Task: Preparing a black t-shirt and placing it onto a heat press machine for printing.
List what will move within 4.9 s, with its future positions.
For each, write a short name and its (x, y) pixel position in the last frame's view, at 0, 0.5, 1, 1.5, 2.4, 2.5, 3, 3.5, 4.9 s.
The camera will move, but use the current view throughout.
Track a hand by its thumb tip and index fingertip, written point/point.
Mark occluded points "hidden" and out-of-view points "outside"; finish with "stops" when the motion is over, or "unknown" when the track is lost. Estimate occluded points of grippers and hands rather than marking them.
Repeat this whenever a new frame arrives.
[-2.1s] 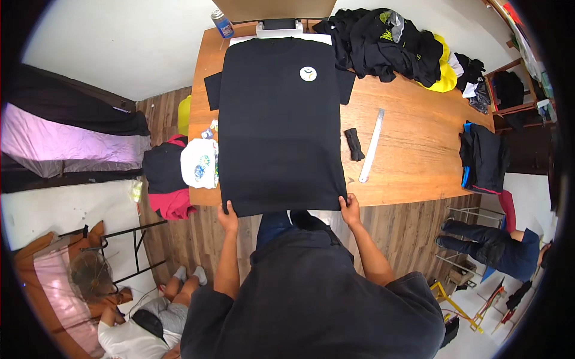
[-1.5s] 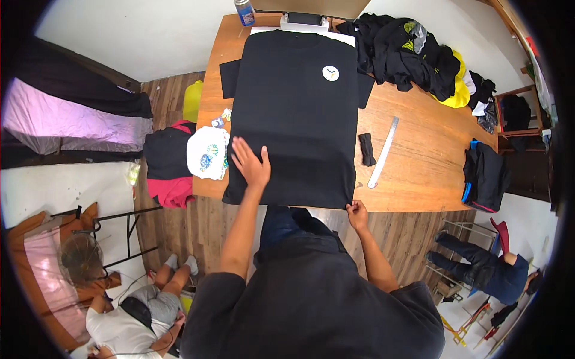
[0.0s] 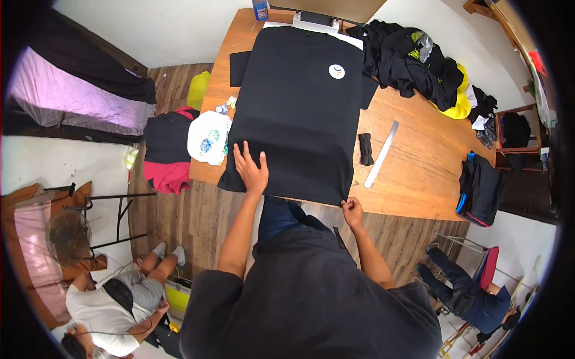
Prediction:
black t-shirt with round white logo: (296, 112) (298, 112) (296, 111) (299, 112) (298, 113) (298, 113) (297, 117) (309, 111) (302, 33)
left hand: (258, 150)/(240, 138) (300, 185)/(312, 172) (334, 183)/(342, 167) (259, 176)/(250, 164) (219, 172)/(221, 175) (217, 172)/(220, 177) (213, 181)/(212, 183) (232, 175)/(226, 165) outside
right hand: (339, 200)/(343, 201) (339, 199)/(343, 201) (337, 199)/(340, 202) (341, 197)/(345, 197) (341, 196)/(343, 197) (341, 196)/(344, 199) (340, 199)/(342, 204) (359, 195)/(360, 199) (374, 28)/(367, 30)

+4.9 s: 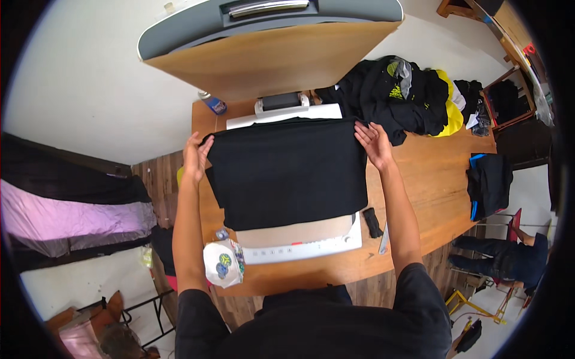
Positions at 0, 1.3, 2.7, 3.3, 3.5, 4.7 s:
black t-shirt with round white logo: (289, 171) (293, 170) (287, 173) (287, 173) (293, 171) (429, 210)
metal ruler: (385, 239) (385, 239) (385, 239) (385, 239) (385, 239) (399, 211)
left hand: (194, 136)/(194, 129) (207, 219)/(211, 220) (216, 152)/(214, 153) (214, 158)/(211, 143) (228, 179)/(230, 161) (420, 229)/(423, 215)
right hand: (369, 123)/(360, 123) (364, 201)/(361, 203) (339, 139)/(347, 144) (346, 138)/(352, 137) (378, 156)/(386, 151) (460, 218)/(464, 208)

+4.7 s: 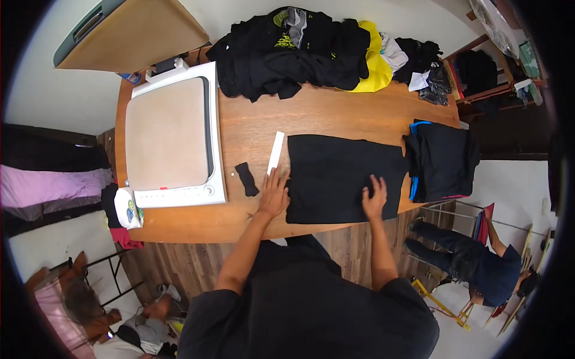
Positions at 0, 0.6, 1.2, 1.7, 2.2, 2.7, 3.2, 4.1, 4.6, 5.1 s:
black t-shirt with round white logo: (343, 178) (344, 180) (333, 180) (337, 181) (332, 193) stops
plain black t-shirt: (109, 205) (109, 205) (109, 205) (109, 205) (109, 205) (109, 205) (116, 200) (80, 216) (80, 248) (98, 287)
metal ruler: (272, 166) (264, 180) (264, 180) (264, 180) (268, 185) (257, 193) stops
left hand: (282, 187)/(283, 169) (300, 197)/(304, 180) (291, 201)/(294, 181) (242, 243)/(241, 233) (160, 265)/(159, 262) (109, 226)/(109, 225) (103, 214)/(107, 220) (50, 233)/(53, 226) (59, 284)/(55, 274) (86, 308)/(84, 297)
right hand: (364, 188)/(372, 174) (307, 205)/(306, 189) (366, 191)/(376, 182) (268, 208)/(268, 193) (247, 215)/(243, 201) (137, 242)/(133, 228) (135, 242)/(134, 223) (141, 251)/(148, 236) (145, 256)/(152, 241) (147, 274)/(151, 261)

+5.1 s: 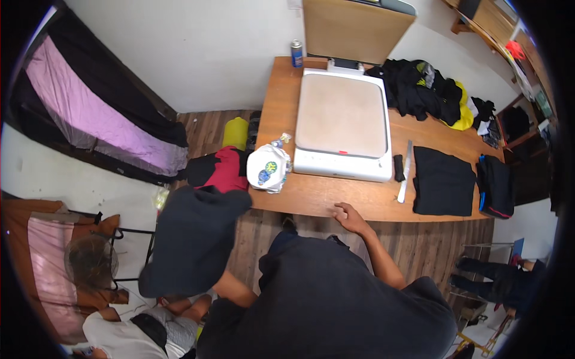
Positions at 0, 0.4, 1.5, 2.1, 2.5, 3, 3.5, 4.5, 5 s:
plain black t-shirt: (193, 242) (362, 237) (424, 260) (429, 237) (422, 237) (433, 239) (426, 242) (428, 242) (421, 239)
left hand: (190, 258)/(203, 234) (332, 266)/(338, 244) (393, 256)/(398, 247) (405, 244)/(407, 230) (411, 221)/(407, 218) (410, 232)/(409, 225) (409, 234)/(407, 231) (397, 231)/(400, 224) (388, 228)/(383, 227)
right hand: (330, 214)/(333, 203) (373, 234)/(369, 213) (434, 254)/(435, 234) (435, 242)/(438, 223) (439, 231)/(444, 214) (446, 235)/(450, 232) (439, 241)/(441, 235) (459, 229)/(458, 235) (448, 230)/(446, 238)

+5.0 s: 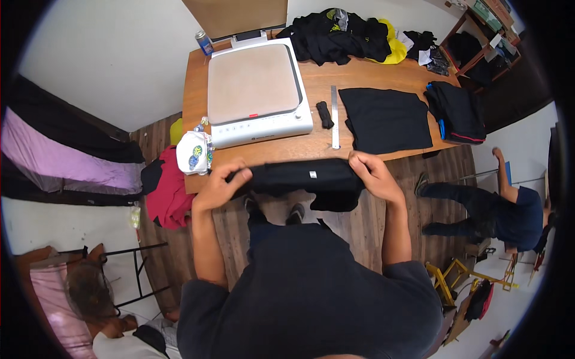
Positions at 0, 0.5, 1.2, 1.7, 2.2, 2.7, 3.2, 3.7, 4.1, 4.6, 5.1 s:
plain black t-shirt: (304, 180) (294, 181) (275, 184) (281, 184) (300, 199) (272, 185) (271, 128) (299, 94) (307, 104) (307, 118) (302, 208)
left hand: (247, 173)/(247, 174) (241, 162)/(264, 157) (246, 167)/(265, 161) (250, 168)/(269, 163) (291, 193)/(297, 198) (208, 143)/(213, 151) (157, 54)/(157, 70) (169, 29)/(157, 52) (160, 35)/(160, 40) (165, 74)/(153, 91) (147, 207)/(142, 198)
right hand: (347, 161)/(353, 172) (339, 146)/(338, 151) (288, 178)/(288, 169) (338, 219)/(344, 216) (319, 207)/(314, 184) (324, 181)/(323, 162) (389, 96)/(410, 95) (434, 21)/(444, 35) (441, 33)/(443, 40) (441, 65)/(457, 80) (442, 219)/(440, 203)

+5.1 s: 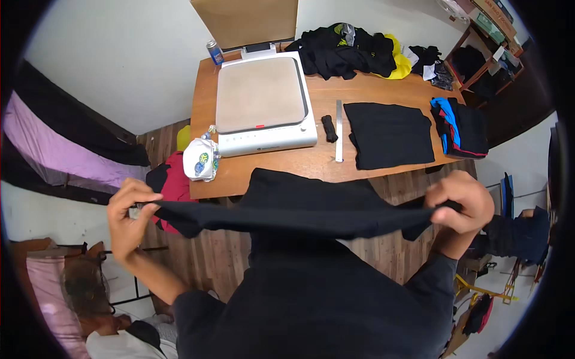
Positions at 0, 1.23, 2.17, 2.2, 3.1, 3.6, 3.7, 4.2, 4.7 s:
plain black t-shirt: (301, 211) (287, 199) (236, 151) (235, 148) (235, 135) (257, 137) (261, 138) (274, 157) (280, 173)
left hand: (157, 206)/(153, 198) (279, 187)/(281, 182) (212, 83)/(201, 77) (212, 82)/(201, 76) (211, 81)/(201, 73) (250, 129)/(252, 115) (256, 137)/(259, 124) (263, 153)/(268, 144) (229, 163)/(231, 158)
right hand: (430, 224)/(430, 210) (292, 183)/(288, 190) (260, 137)/(255, 144) (259, 135)/(254, 141) (254, 119)/(249, 125) (277, 121)/(271, 123) (281, 122)/(275, 123) (294, 136)/(283, 136) (338, 153)/(336, 158)

